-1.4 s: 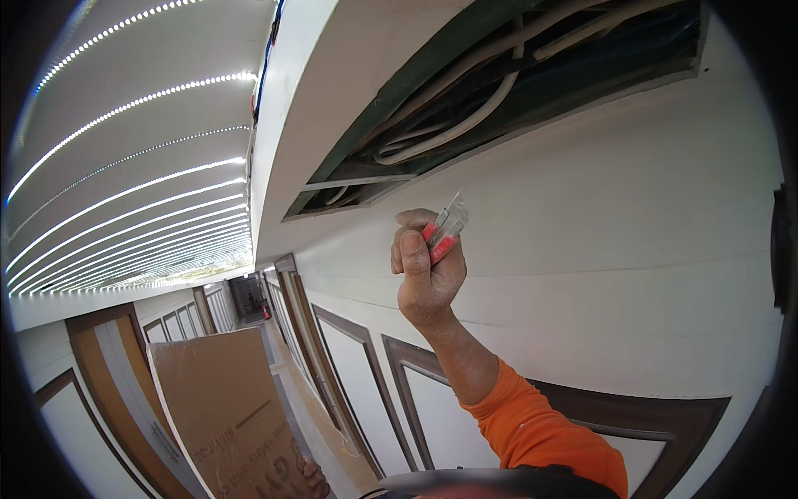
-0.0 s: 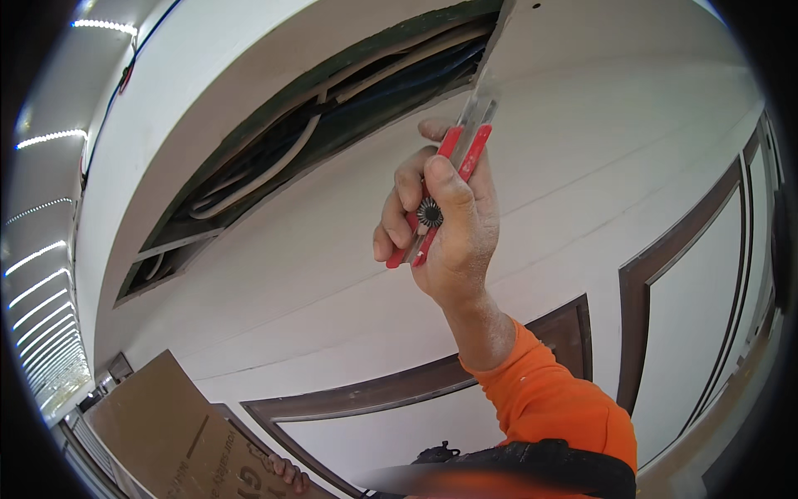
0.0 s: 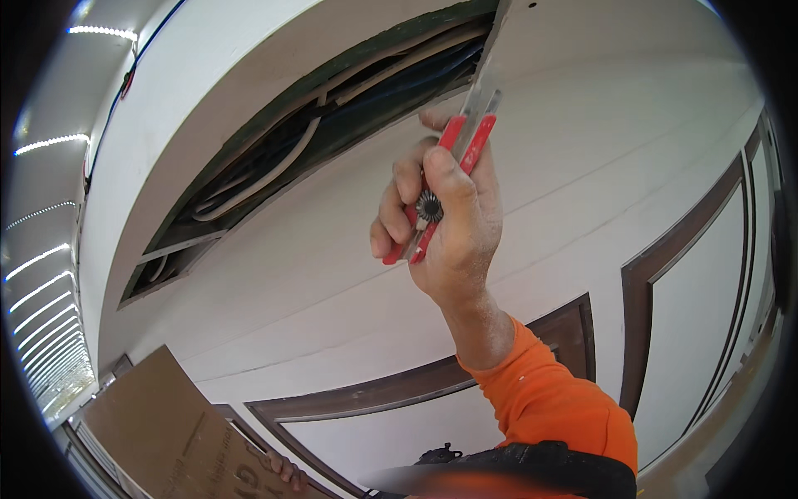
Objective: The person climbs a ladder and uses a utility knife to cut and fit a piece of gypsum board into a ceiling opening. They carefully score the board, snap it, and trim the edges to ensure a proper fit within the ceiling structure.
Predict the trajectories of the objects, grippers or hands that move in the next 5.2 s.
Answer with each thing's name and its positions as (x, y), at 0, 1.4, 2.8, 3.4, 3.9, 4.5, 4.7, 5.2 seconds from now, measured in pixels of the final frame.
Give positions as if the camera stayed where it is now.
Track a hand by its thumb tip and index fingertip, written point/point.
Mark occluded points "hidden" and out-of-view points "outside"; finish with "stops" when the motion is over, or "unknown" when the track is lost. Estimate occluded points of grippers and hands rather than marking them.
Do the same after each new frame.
red utility knife: (446, 172) (443, 65) (441, 74) (431, 81) (408, 71) (415, 76) (352, 114) (331, 140)
brown printed gypsum board piece: (178, 440) (70, 382) (75, 385) (73, 382) (75, 382) (78, 380) (76, 381) (80, 375)
left hand: (251, 460)/(273, 459) (93, 277)/(106, 289) (98, 274)/(108, 280) (96, 275)/(107, 282) (97, 276)/(109, 280) stops
right hand: (444, 143)/(421, 114) (437, 55)/(405, 35) (425, 60)/(395, 43) (397, 73)/(371, 56) (372, 72)/(354, 59) (381, 70)/(361, 52) (327, 110)/(313, 93) (320, 128)/(310, 114)

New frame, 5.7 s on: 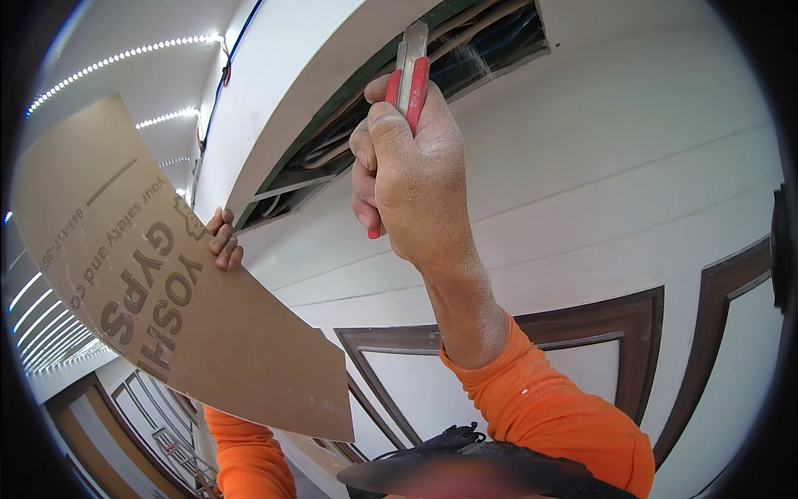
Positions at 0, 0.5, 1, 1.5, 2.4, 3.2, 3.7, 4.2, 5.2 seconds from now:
red utility knife: (404, 105) (423, 92) (424, 76) (395, 110) (355, 146) (381, 113) (372, 132) (376, 136) (356, 149)
left hand: (188, 228)/(225, 213) (195, 221)/(222, 217) (183, 234)/(224, 214) (185, 229)/(222, 216) (190, 226)/(224, 216) (184, 226)/(223, 214) (174, 240)/(223, 214) (188, 223)/(224, 216) (208, 216)/(222, 218)
right hand: (383, 102)/(371, 90) (394, 94)/(381, 80) (387, 84)/(379, 72) (359, 114)/(357, 101) (338, 144)/(333, 135) (350, 119)/(349, 110) (343, 137)/(338, 126) (342, 148)/(338, 141) (335, 150)/(330, 140)

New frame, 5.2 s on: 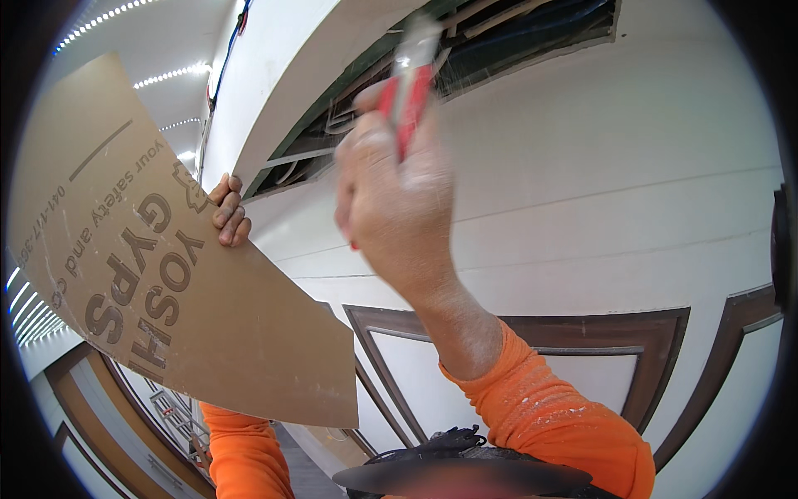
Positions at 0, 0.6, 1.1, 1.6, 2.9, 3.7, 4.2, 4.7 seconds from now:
red utility knife: (401, 112) (420, 79) (368, 130) (382, 113) (413, 87) (394, 104) (409, 90) (380, 109)
left hand: (215, 182)/(230, 184) (193, 186)/(230, 182) (219, 182)/(231, 182) (212, 182)/(231, 184) (217, 180)/(231, 184) (212, 182)/(229, 185) (213, 181)/(225, 190) (196, 182)/(233, 178)
right hand: (376, 110)/(369, 99) (380, 88)/(377, 78) (347, 132)/(348, 126) (354, 113)/(349, 105) (379, 89)/(370, 69) (359, 110)/(357, 98) (356, 108)/(354, 98) (345, 121)/(343, 110)

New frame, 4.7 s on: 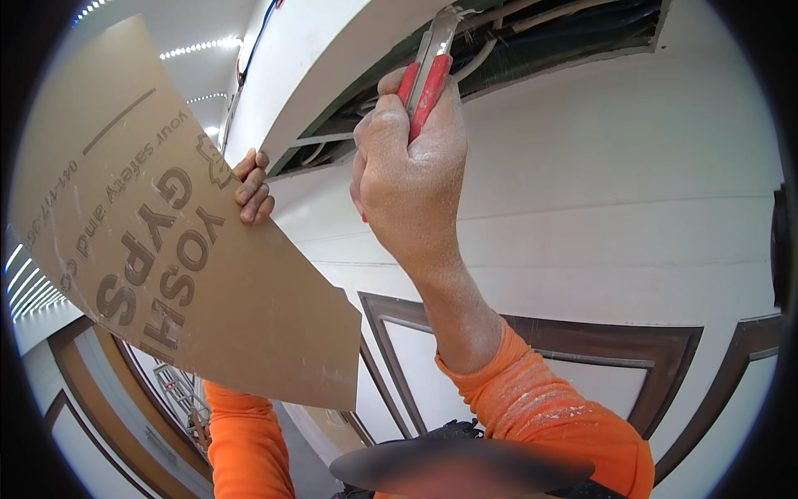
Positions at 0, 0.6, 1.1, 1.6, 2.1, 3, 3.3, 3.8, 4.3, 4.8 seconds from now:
red utility knife: (420, 95) (415, 112) (444, 104) (398, 115) (397, 108) (382, 116) (393, 104) (379, 119) (378, 111) (395, 106)
left hand: (216, 158)/(256, 156) (241, 160)/(251, 164) (240, 159)/(251, 164) (241, 158)/(253, 162) (239, 160)/(253, 163) (239, 156)/(252, 161) (241, 157)/(254, 162) (230, 154)/(255, 157) (237, 157)/(252, 162) (238, 158)/(252, 163)
right hand: (383, 103)/(381, 93) (385, 115)/(383, 107) (393, 113)/(392, 103) (366, 123)/(365, 111) (366, 117)/(365, 108) (351, 128)/(351, 119) (357, 117)/(357, 108) (348, 128)/(350, 117) (345, 123)/(344, 112) (359, 121)/(357, 110)

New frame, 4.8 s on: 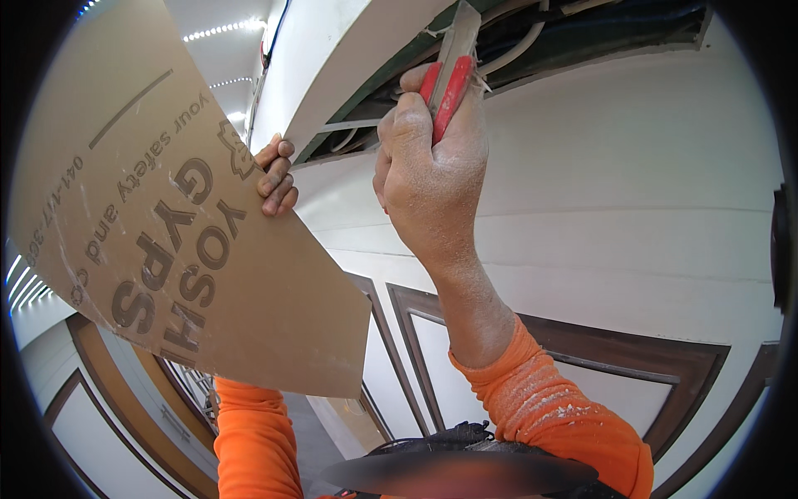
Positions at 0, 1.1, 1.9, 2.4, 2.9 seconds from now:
red utility knife: (444, 90) (408, 119) (419, 91) (399, 105) (388, 111)
left hand: (265, 143)/(280, 149) (243, 147)/(282, 148) (264, 145)/(280, 150) (262, 144)/(277, 152) (251, 145)/(282, 149)
right hand: (402, 106)/(400, 93) (384, 129)/(385, 117) (386, 105)/(384, 91) (372, 120)/(371, 111) (363, 121)/(364, 109)

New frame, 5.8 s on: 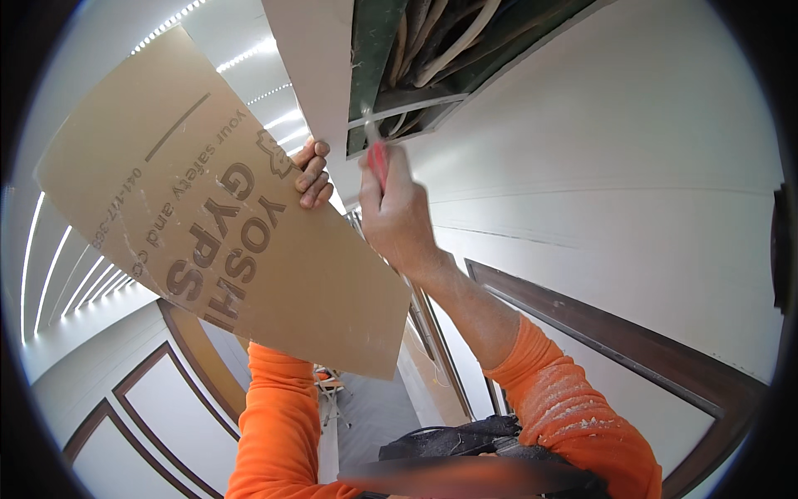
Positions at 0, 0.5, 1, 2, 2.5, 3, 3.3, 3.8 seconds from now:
red utility knife: (377, 156) (374, 130) (368, 126) (367, 118) (369, 126) (392, 188) (365, 118) (376, 138)
right hand: (368, 163)/(370, 153) (365, 151)/(365, 139) (360, 146)/(361, 139) (347, 134)/(348, 121) (361, 144)/(363, 132) (380, 187)/(384, 180) (356, 136)/(357, 126) (364, 151)/(366, 143)

